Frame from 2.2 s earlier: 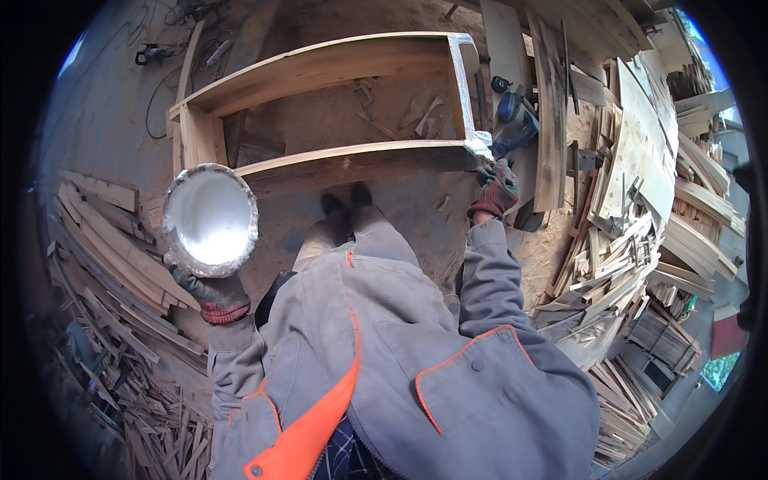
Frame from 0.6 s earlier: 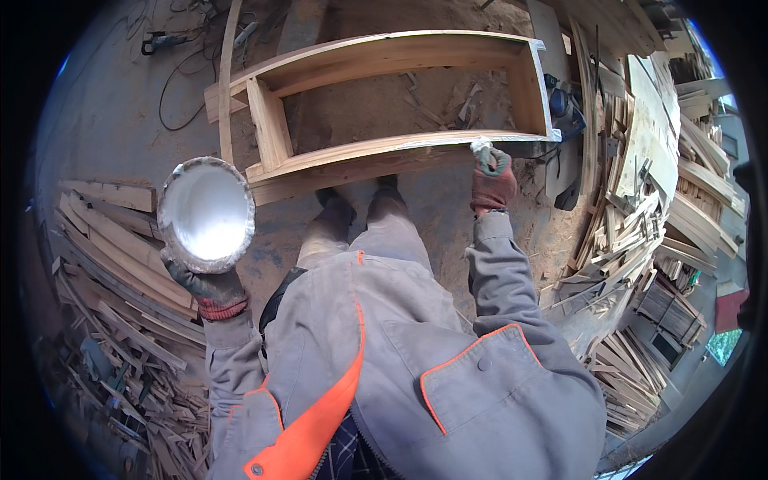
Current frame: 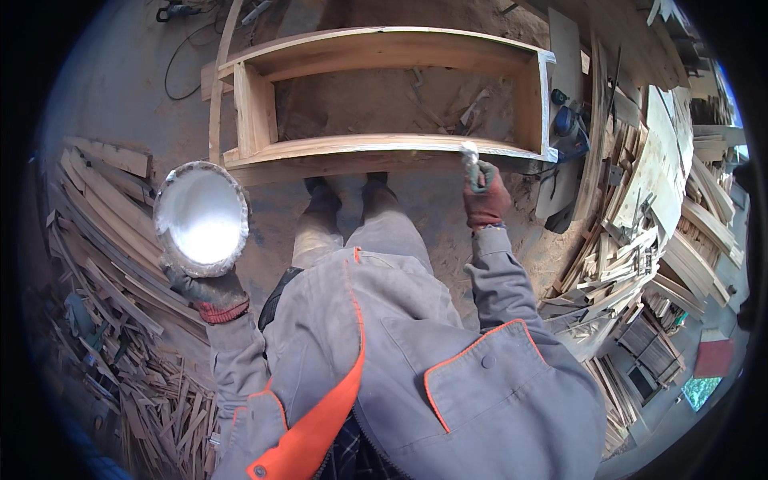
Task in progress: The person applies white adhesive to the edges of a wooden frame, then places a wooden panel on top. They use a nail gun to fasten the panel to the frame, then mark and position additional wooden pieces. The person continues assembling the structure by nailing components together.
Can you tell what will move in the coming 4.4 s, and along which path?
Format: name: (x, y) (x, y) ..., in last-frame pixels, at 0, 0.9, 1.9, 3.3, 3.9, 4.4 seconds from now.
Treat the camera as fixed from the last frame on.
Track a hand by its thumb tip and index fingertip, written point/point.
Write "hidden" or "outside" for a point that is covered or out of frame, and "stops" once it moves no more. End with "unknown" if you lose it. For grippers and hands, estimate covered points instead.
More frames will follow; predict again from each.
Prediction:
round tub of white glue: (202, 218) (141, 213) (135, 252) (134, 238) (143, 237) (144, 235)
glue-coated brush: (472, 162) (251, 172) (249, 148) (241, 88) (230, 149) (243, 129)
left hand: (167, 265)/(174, 232) (109, 248)/(123, 219) (115, 292)/(124, 262) (112, 276)/(121, 249) (119, 279)/(129, 248) (119, 275)/(127, 246)
right hand: (471, 172)/(479, 165) (255, 186)/(257, 172) (256, 150)/(254, 142) (247, 96)/(247, 90) (229, 155)/(233, 146) (247, 139)/(246, 128)

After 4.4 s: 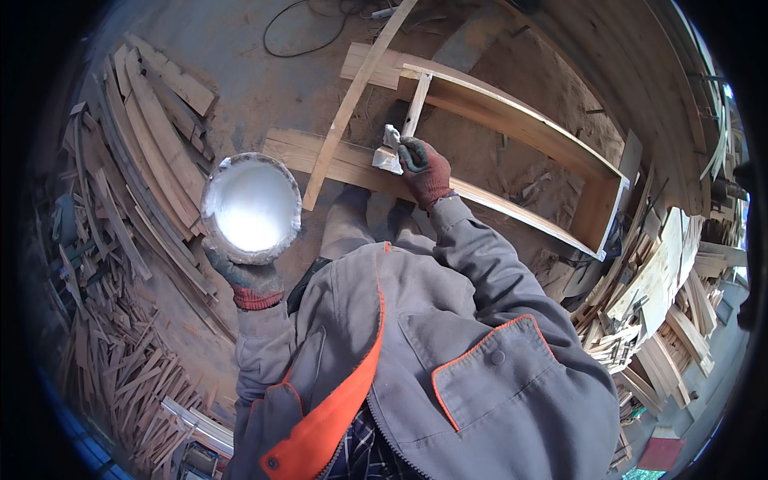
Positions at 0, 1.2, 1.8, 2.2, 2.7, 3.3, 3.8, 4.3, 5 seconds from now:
round tub of white glue: (251, 208) (262, 201) (259, 179) (265, 171) (273, 169) (304, 143) (407, 155) (455, 176) (355, 151)
glue-coated brush: (397, 144) (427, 131) (435, 80) (437, 77) (425, 75) (429, 68) (449, 161) (482, 192) (485, 92)
left hand: (199, 245)/(213, 207) (289, 233)/(218, 217) (205, 201)/(225, 176) (210, 193)/(233, 168) (215, 190)/(238, 165) (249, 155)/(269, 137) (367, 162)/(358, 122) (418, 187)/(407, 150) (293, 167)/(316, 142)
right hand: (398, 156)/(400, 145) (429, 132)/(432, 125) (448, 75)/(448, 75) (437, 93)/(439, 87) (430, 86)/(433, 78) (444, 89)/(449, 76) (475, 184)/(473, 164) (536, 201)/(510, 211) (494, 112)/(498, 99)

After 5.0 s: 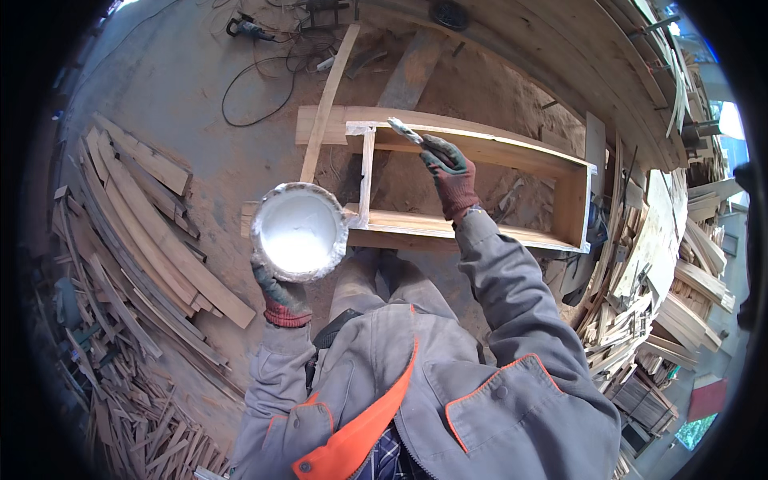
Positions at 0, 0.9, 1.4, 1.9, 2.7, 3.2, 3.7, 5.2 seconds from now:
round tub of white glue: (300, 232) (337, 278) (355, 283) (295, 296) (326, 291) (403, 288) (414, 290) (416, 293)
glue-coated brush: (413, 136) (496, 140) (518, 146) (401, 124) (505, 142) (571, 159) (575, 163) (609, 179)
left hand: (248, 260)/(266, 229) (301, 320)/(300, 282) (321, 327)/(317, 286) (261, 333)/(268, 299) (317, 329)/(287, 306) (387, 336)/(368, 299) (403, 341)/(379, 301) (402, 351)/(379, 299)
right hand: (426, 154)/(428, 138) (502, 152)/(502, 143) (520, 144)/(522, 140) (400, 122)/(406, 122) (515, 141)/(511, 144) (572, 157)/(574, 160) (582, 159)/(579, 160) (609, 181)/(611, 175)

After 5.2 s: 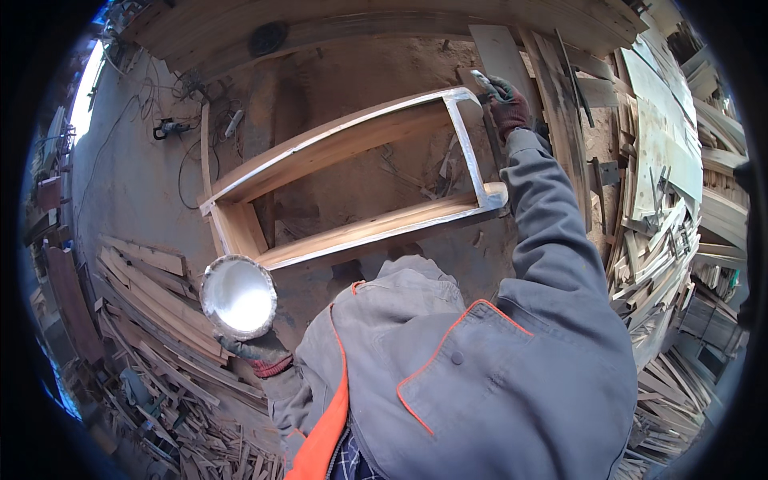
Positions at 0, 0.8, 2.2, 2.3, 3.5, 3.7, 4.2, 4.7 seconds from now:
round tub of white glue: (238, 296) (262, 290) (270, 398) (270, 397) outside outside outside outside
glue-coated brush: (486, 85) (502, 195) (218, 318) (218, 335) outside outside outside hidden
left hand: (213, 335)/(218, 305) (236, 332)/(240, 298) (279, 420)/(272, 407) (280, 419)/(272, 407) outside outside outside (394, 476)/(396, 467)
right hand: (486, 87)/(488, 79) (502, 203)/(507, 192) (214, 307)/(214, 303) (214, 325)/(214, 321) outside outside outside outside

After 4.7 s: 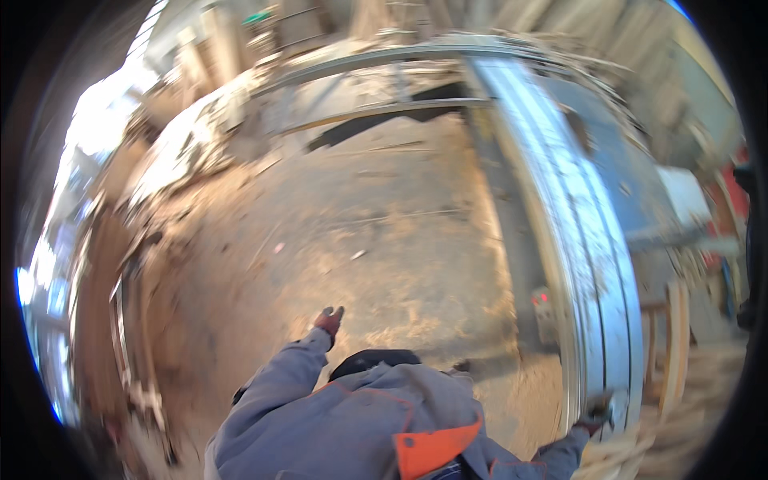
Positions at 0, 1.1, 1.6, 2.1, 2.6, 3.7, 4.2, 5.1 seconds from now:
left hand: (342, 310)/(334, 311) (272, 385)/(273, 386) (261, 416)/(273, 430) (229, 390)/(242, 397) (176, 357)/(181, 359) (143, 320)/(145, 321) (130, 314)/(133, 315) (127, 249)/(132, 252)
right hand: (606, 413)/(606, 405) (375, 344)/(379, 350) (296, 264)/(302, 272) (182, 263)/(188, 266) (219, 245)/(224, 251) (163, 241)/(166, 246) (158, 233)/(160, 240) (149, 216)/(153, 222)

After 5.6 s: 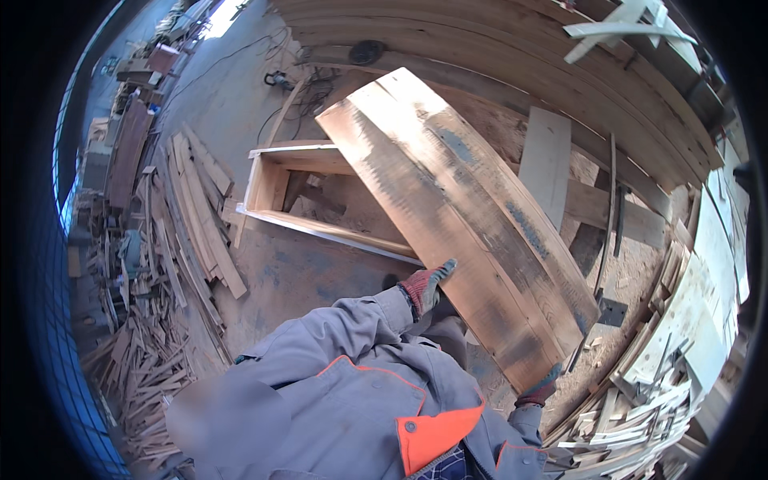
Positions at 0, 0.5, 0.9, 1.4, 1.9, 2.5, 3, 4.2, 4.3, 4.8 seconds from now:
wide wooden plank panel: (462, 216) (346, 206) (331, 203) (333, 196) (336, 199) (348, 200) (334, 199) (287, 191) stops
left hand: (449, 264)/(454, 268) (330, 234)/(336, 239) (319, 231)/(328, 241) (311, 227)/(323, 250) (317, 229)/(326, 247) (314, 230)/(321, 241) (316, 233)/(324, 248) (252, 219)/(245, 217) (250, 220)/(244, 217) (242, 223)/(245, 220)
right hand: (557, 365)/(546, 356) (484, 264)/(476, 271) (458, 250)/(457, 255) (433, 238)/(445, 253) (439, 232)/(456, 241) (430, 236)/(440, 241) (438, 239)/(443, 247) (262, 163)/(264, 147) (266, 160)/(270, 145) (269, 160)/(274, 146)

